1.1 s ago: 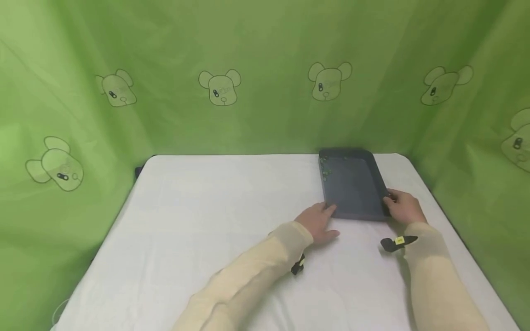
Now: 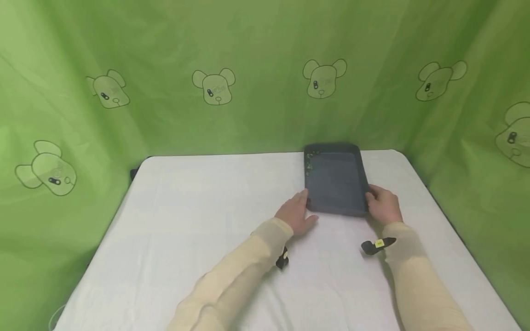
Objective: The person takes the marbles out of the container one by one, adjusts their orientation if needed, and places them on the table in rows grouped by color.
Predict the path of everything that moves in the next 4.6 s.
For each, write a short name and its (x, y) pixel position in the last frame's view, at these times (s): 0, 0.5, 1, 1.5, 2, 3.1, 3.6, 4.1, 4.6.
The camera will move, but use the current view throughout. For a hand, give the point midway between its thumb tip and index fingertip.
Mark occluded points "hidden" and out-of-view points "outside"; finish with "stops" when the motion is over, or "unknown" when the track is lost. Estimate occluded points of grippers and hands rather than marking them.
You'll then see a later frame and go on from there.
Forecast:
dark gray rectangular tray: (335, 179) (318, 181) (288, 187) (263, 193) (254, 201) (248, 208) stops
left hand: (323, 201) (308, 198) (280, 204) (255, 208) (245, 215) (240, 220) stops
right hand: (379, 187) (361, 189) (331, 192) (306, 199) (296, 209) (290, 212) (285, 196) (263, 191) (248, 200)

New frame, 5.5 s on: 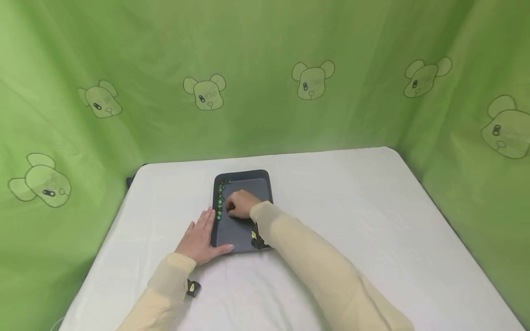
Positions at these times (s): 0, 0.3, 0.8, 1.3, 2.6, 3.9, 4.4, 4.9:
red marble: (228, 211) (228, 212) (233, 204) (267, 178) (304, 182) hidden hidden hidden
right hand: (241, 212) (241, 211) (247, 204) (280, 179) (316, 180) (315, 176) (302, 174) (280, 176)

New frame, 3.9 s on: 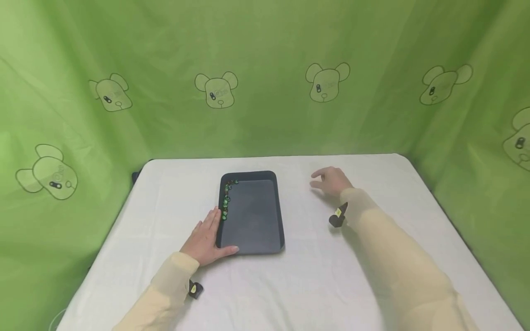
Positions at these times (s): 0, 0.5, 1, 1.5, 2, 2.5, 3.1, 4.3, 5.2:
red marble: hidden hidden hidden hidden hidden (227, 207) (225, 210) (265, 182) (313, 192)
right hand: (323, 179) (311, 177) (289, 179) (265, 188) (251, 201) (242, 210) (238, 211) (278, 183) (325, 189)

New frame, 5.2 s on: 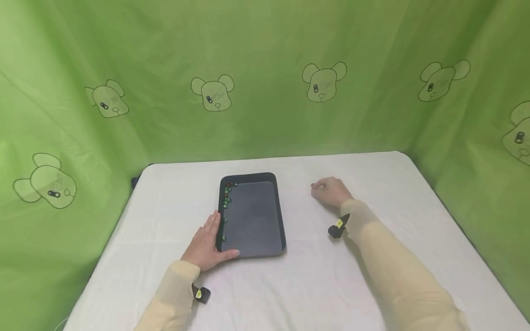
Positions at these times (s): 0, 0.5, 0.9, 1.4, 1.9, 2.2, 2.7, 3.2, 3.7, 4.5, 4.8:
right hand: (325, 189) (327, 191) (327, 192) (326, 193) (327, 191) (326, 190) (329, 184) (327, 177) (311, 175) (276, 181) (262, 186)

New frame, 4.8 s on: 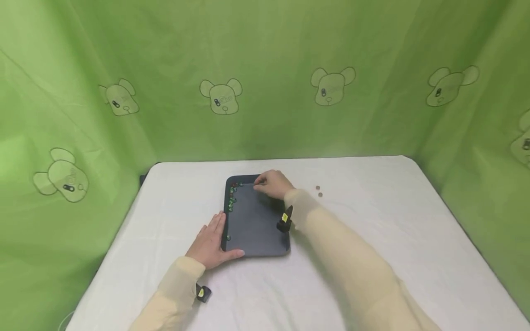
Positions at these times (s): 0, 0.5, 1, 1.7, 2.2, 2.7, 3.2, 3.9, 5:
red marble: hidden hidden hidden hidden (230, 198) (231, 198) (236, 192) (252, 181) (330, 195)
right hand: (267, 186) (253, 192) (250, 196) (247, 197) (243, 198) (244, 198) (249, 191) (266, 181) (342, 196)

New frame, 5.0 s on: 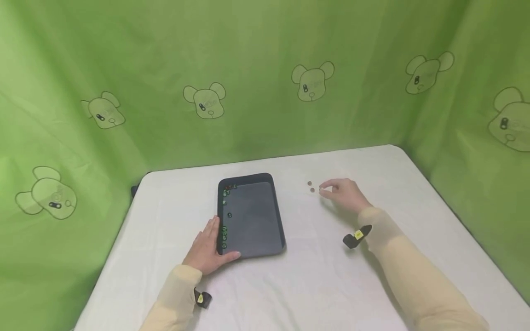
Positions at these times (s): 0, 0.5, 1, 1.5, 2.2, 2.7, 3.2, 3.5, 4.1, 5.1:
red marble: (320, 189) (321, 194) (315, 198) stops
right hand: (332, 189) (333, 193) (326, 196) (325, 199) (326, 198) (326, 198) (326, 197) (326, 197) (328, 191) (301, 176)

